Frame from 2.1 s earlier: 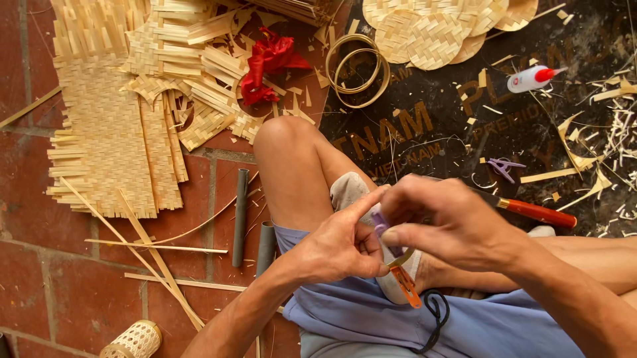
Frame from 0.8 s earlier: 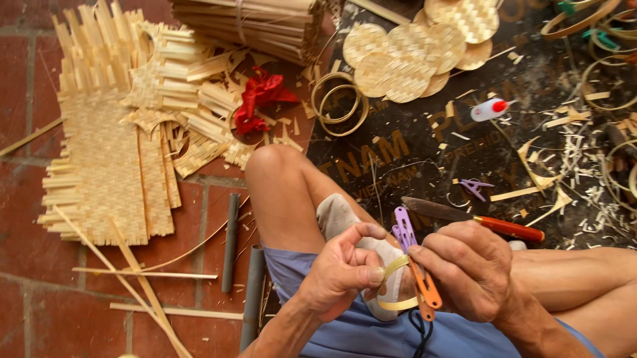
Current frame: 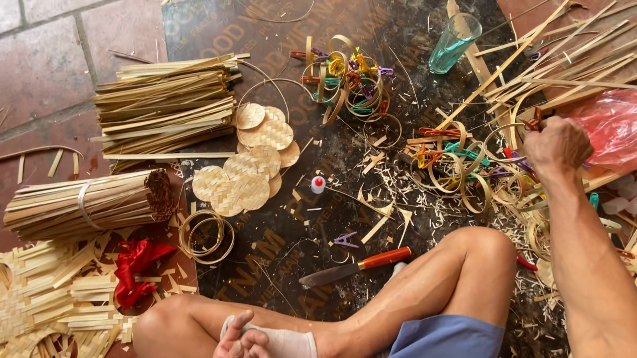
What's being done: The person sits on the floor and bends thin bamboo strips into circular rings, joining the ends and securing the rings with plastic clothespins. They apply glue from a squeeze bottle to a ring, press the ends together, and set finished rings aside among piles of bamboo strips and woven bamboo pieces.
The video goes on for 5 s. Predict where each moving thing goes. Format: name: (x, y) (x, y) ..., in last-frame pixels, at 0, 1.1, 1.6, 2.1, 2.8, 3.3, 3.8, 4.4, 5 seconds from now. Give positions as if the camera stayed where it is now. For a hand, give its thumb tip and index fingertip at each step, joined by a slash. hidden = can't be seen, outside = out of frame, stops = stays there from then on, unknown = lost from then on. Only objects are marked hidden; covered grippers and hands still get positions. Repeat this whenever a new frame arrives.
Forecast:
stack of nested bamboo rings: (206, 237) (206, 237) (206, 237) (206, 237) (206, 237) (204, 234) outside outside outside
red-handled knife: (356, 266) (356, 266) (369, 259) (378, 240) stops
bamboo ring: hidden hidden hidden hidden (380, 123) (385, 142) (363, 177) (337, 219) (314, 232)
teal clothespin: hidden hidden hidden (364, 104) (368, 115) (373, 132) (347, 165) (316, 204) (291, 220)
left hand: (241, 338)/(252, 308) (263, 331)/(272, 307) (283, 313)/(289, 298) (249, 254)/(246, 247) (238, 258)/(229, 252) (226, 241)/(220, 238) outside outside outside
right hand: (543, 134)/(545, 144) (432, 170)/(446, 151) (393, 243)/(391, 237) (356, 115)/(359, 117) (365, 131)/(365, 132) (382, 159)/(381, 154) (366, 197)/(367, 192) (343, 240)/(347, 236) (324, 253)/(324, 247)

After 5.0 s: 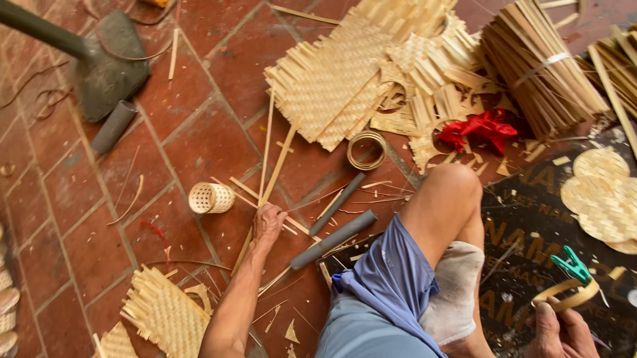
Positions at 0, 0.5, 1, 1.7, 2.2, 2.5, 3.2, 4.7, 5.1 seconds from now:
bunch of long thin bamboo strips: (267, 194) (257, 204) (261, 197) (224, 185) (224, 185) (224, 185) hidden hidden hidden
bamboo ring: (566, 294) (561, 279) (562, 274) (534, 263) (509, 305) (520, 325) (511, 248) (504, 276) (506, 282)
teal clothespin: (571, 265) (564, 250) (562, 246) (543, 236) (528, 295) (525, 338) (528, 327) (506, 322) (506, 322)
bamboo ring: hidden hidden hidden hidden hidden hidden hidden (558, 336) (528, 327)
green clothespin: hidden hidden hidden hidden hidden hidden hidden (535, 307) (508, 301)
yellow clothespin: hidden hidden hidden hidden hidden hidden hidden outside (513, 348)
left hand: (288, 209)/(285, 207) (254, 187)/(255, 185) (269, 217)/(259, 214) (278, 188)/(280, 186) (500, 302)/(501, 303) (537, 318)/(534, 319) (496, 243)/(496, 256) (529, 328)/(522, 329) (503, 315)/(492, 319)
right hand: (543, 308)/(546, 305) (541, 292)/(544, 289) (540, 273)/(543, 277) (501, 277)/(508, 273) outside/(564, 348) (549, 354)/(543, 322) (544, 331)/(551, 325) outside/(567, 357) outside/(510, 347)

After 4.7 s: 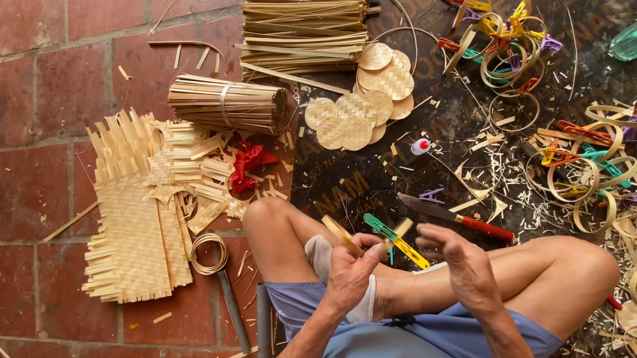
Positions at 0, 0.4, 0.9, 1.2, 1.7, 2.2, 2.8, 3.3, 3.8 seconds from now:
bamboo ring: (341, 236) (351, 234) (356, 238) (329, 232) (320, 212) (340, 207) (342, 231) (351, 241) (348, 249)
bamboo ring: (400, 231) (388, 244) (383, 265) (333, 230) (326, 216) (348, 212) (344, 237) (353, 246) (357, 247)
green clothespin: (379, 227) (370, 239) (397, 243) (406, 239) stops
bamboo ring: (459, 50) (459, 50) (459, 50) (459, 50) (434, 80) (379, 210) (373, 249) (375, 250) (368, 253)
orange clothespin: (449, 45) (449, 45) (449, 45) (449, 45) (419, 62) (354, 201) (367, 244) (389, 255) (410, 216)
teal clothespin: (470, 54) (470, 54) (470, 54) (470, 54) (444, 61) (388, 212) (405, 265) stops
bamboo ring with purple clothespin: (462, 12) (462, 12) (462, 12) (462, 12) (452, 74) (441, 226) (432, 228) (436, 234) hidden
left hand: (383, 249)/(386, 250) (370, 257)/(373, 264) (369, 268)/(368, 273) (321, 237)/(332, 239) (330, 211)/(341, 209) (372, 219)/(376, 213) (368, 267)/(357, 282) (370, 281)/(373, 286) (358, 287)/(363, 284)
right hand: (440, 249)/(421, 233) (421, 264)/(415, 254) (398, 225)/(392, 225) (438, 157)/(440, 148) (428, 109)/(420, 109) (408, 234)/(404, 219) (410, 255)/(408, 238) (391, 246)/(384, 253) (409, 215)/(400, 216)

